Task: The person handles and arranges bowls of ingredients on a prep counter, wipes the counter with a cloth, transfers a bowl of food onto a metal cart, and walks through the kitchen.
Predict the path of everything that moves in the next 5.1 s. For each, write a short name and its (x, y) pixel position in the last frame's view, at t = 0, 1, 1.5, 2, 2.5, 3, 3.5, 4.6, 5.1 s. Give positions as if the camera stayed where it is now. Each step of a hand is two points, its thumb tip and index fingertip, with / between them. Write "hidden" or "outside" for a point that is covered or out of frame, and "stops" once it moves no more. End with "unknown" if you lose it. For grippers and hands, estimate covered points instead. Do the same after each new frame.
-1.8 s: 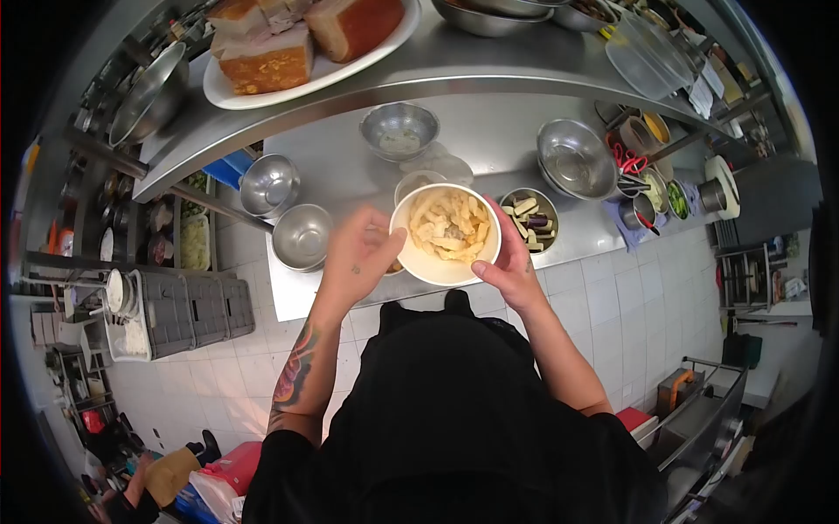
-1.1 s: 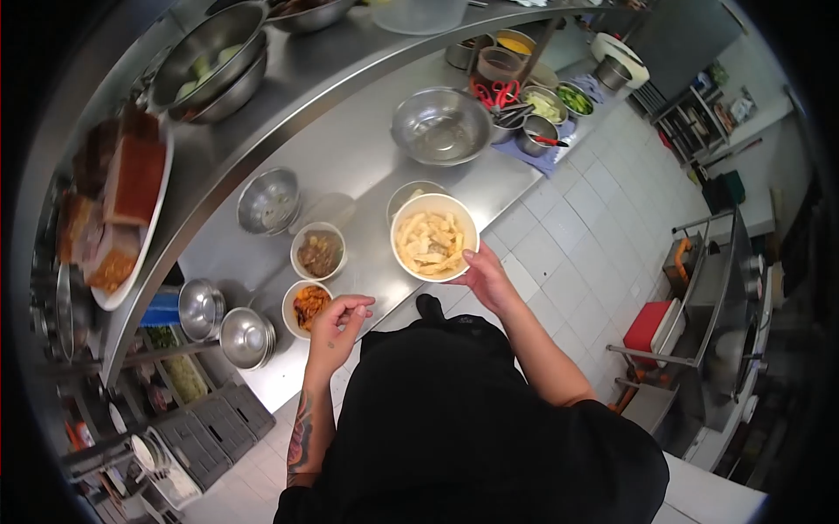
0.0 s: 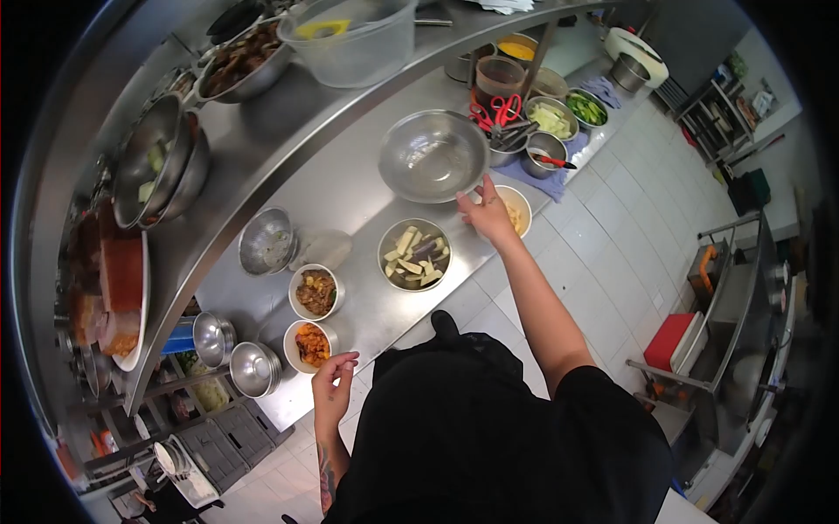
white paper bowl of pale yellow strips: (513, 211) (513, 211) (485, 185) (462, 191) stops
white paper bowl of orange food: (311, 346) (311, 346) (311, 346) (311, 346) (313, 353) (306, 356) (314, 351) (401, 205) (406, 202)
white paper bowl of brown meat and greens: (315, 292) (315, 292) (315, 292) (315, 292) (324, 296) (345, 299) (496, 242) (465, 251) (457, 239)
large steel colander bowl: (434, 156) (392, 119) stops
left hand: (350, 360)/(353, 353) (320, 405)/(324, 399) (316, 400)/(319, 395) (319, 400)/(319, 392) (312, 372)/(312, 369) (308, 378)/(302, 368) (315, 373)/(317, 369) (394, 226)/(397, 227) (370, 346)/(379, 345)
right hand: (462, 189)/(485, 172) (533, 195)/(540, 186) (497, 205)/(492, 206) (357, 288)/(358, 281) (343, 297)/(348, 299) (369, 304)/(373, 307) (519, 258)/(518, 260) (488, 263)/(489, 265) (462, 297)/(458, 302)

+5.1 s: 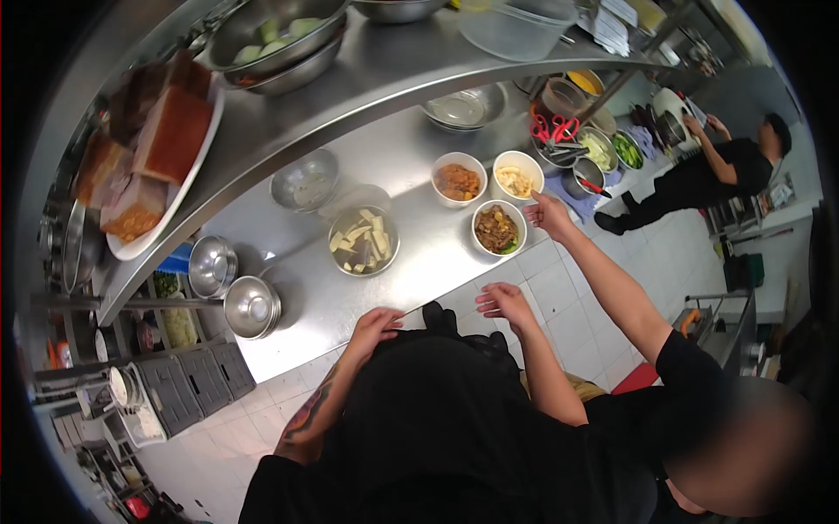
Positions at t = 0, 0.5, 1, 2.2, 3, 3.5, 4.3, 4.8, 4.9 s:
steel bowl of cut eggplant: (363, 240) (362, 239) (350, 275) (374, 258) (352, 301) (354, 270) (349, 225) stops
left hand: (390, 309)/(398, 311) (312, 334)/(322, 331) (289, 377)/(295, 373) (285, 446)/(290, 445) (280, 464)/(284, 462) (272, 444)/(276, 444) (273, 402)/(275, 402) (309, 431)/(311, 431) (312, 428)/(316, 428)
right hand: (492, 282)/(485, 287) (379, 255)/(379, 249) (369, 293)/(369, 295) (374, 290)/(380, 286) (336, 343)/(343, 337) (355, 292)/(364, 294) (477, 372)/(474, 372) (464, 472)/(463, 473) (468, 452)/(468, 452)

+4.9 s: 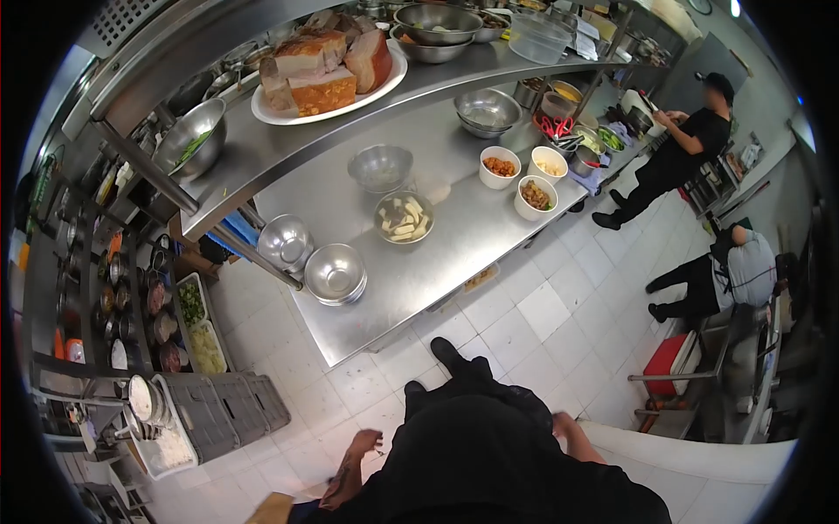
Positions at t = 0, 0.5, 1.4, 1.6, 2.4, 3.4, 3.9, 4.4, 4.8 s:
steel bowl of cut eggplant: (404, 217) (402, 224) (420, 357) (416, 373) (392, 446) (422, 326) (401, 329) stops
off-white wiping cloth: (422, 195) (422, 195) (333, 248) (383, 262) (314, 340) (529, 308) (438, 266) stops
left hand: (379, 430)/(382, 430) (397, 234)/(382, 242) (430, 368)/(413, 364) (425, 390)/(409, 384) (400, 464)/(389, 456) (439, 330)/(428, 324) (440, 407)/(427, 398) (461, 505)/(453, 502) (460, 467)/(451, 462)
right hand: (546, 418)/(545, 420) (444, 192)/(444, 191) (348, 237)/(326, 232) (396, 258)/(371, 258) (336, 348)/(316, 339) (575, 291)/(564, 275) (523, 300)/(516, 274) (515, 320)/(507, 308) (511, 319)/(503, 308)

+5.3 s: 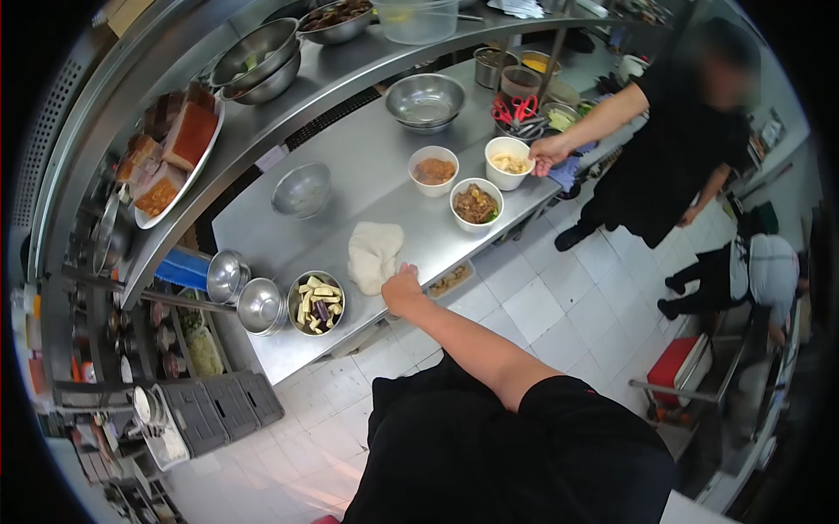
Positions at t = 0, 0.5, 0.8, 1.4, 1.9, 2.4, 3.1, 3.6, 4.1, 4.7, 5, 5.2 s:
white paper bowl of pale yellow strips: (509, 162) (509, 162) (509, 162) (509, 162) (509, 162) (509, 162) (509, 162) (509, 162) (511, 148) (531, 120) (554, 120) (550, 121)
left hand: (379, 457)/(377, 452) (309, 429)/(308, 423) (322, 432)/(324, 426) (370, 366)/(369, 367) (494, 279)/(491, 265) (533, 162)/(530, 134) (531, 147)/(531, 142) (481, 128)/(474, 127) (495, 133)/(491, 133) (518, 117)/(518, 122) (549, 122)/(543, 114) (537, 118)/(534, 116)
right hand: (398, 299)/(398, 290) (482, 363)/(485, 357) (520, 472)/(520, 472) (538, 428)/(537, 434) (577, 377)/(575, 378) (603, 342)/(602, 351) (531, 151)/(527, 157) (531, 172)/(531, 176) (585, 217)/(586, 224) (580, 173)/(575, 172) (576, 114)/(574, 91) (572, 116)/(573, 90)

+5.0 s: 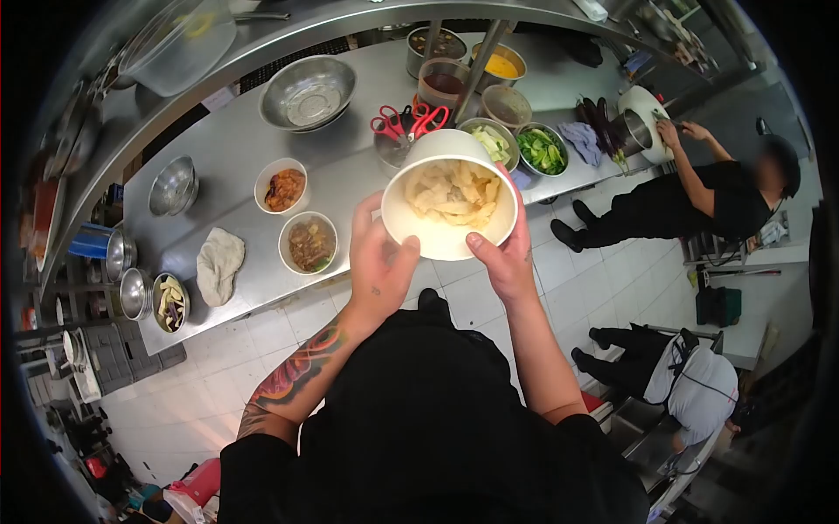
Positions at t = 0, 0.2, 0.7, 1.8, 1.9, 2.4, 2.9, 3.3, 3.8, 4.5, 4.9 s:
white paper bowl of pale yellow strips: (448, 200) (437, 203) (431, 220) (395, 226) (391, 224) (372, 216) (387, 233) (390, 235) (386, 217) (378, 201) (378, 201)
left hand: (411, 233)/(410, 208) (387, 222)/(395, 202) (372, 231)/(380, 204) (372, 257)/(335, 212) (360, 250)/(332, 211) (329, 235)/(328, 213) (345, 247)/(345, 226) (348, 247)/(352, 229) (368, 235)/(374, 230) (367, 297)/(363, 288) (259, 302)/(257, 295)
right hand: (471, 238)/(502, 166) (458, 244)/(497, 169) (458, 242)/(482, 178) (416, 224)/(421, 215) (416, 230)/(420, 223) (423, 264)/(428, 259) (437, 243)/(441, 236) (429, 244)/(431, 232) (462, 302)/(466, 287) (497, 302)/(499, 305) (498, 343)/(496, 344)

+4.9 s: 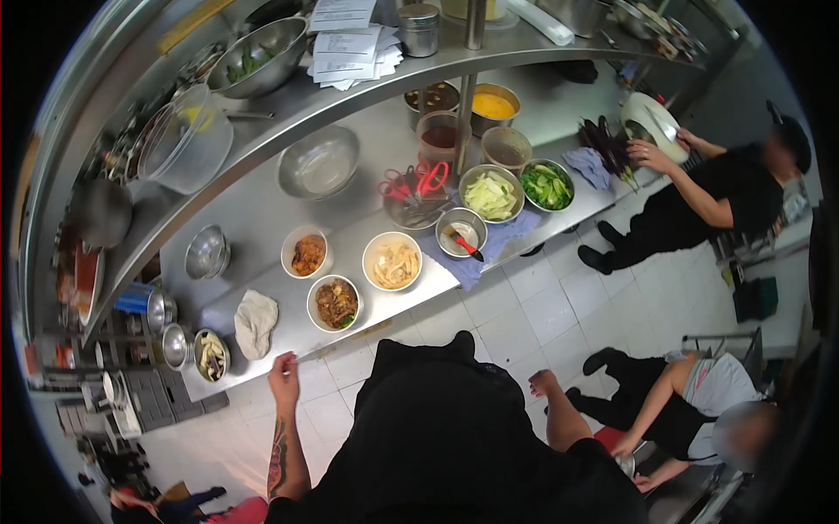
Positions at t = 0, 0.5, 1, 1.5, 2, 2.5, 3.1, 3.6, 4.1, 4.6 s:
white paper bowl of pale yellow strips: (392, 261) (392, 261) (392, 261) (392, 261) (399, 263) (403, 274) (403, 274) (410, 277) (401, 287) (500, 260)
off-white wiping cloth: (256, 322) (257, 304) (256, 300) (266, 305) (279, 306) stops
left hand: (293, 357)/(291, 351) (257, 310)/(251, 308) (256, 304)/(251, 304) (269, 309)/(271, 308) (401, 274)/(392, 260) (382, 281)/(366, 261) (383, 286)/(374, 263) (405, 297)/(402, 291) (408, 308)/(407, 302) (476, 280)/(475, 258)
right hand: (527, 379)/(526, 381) (465, 277)/(465, 272) (466, 274)/(467, 273) (456, 274)/(464, 279) (415, 272)/(425, 277) (432, 281)/(433, 288) (557, 394)/(556, 397) (552, 356)/(557, 361) (529, 301)/(532, 301) (531, 271)/(532, 227)

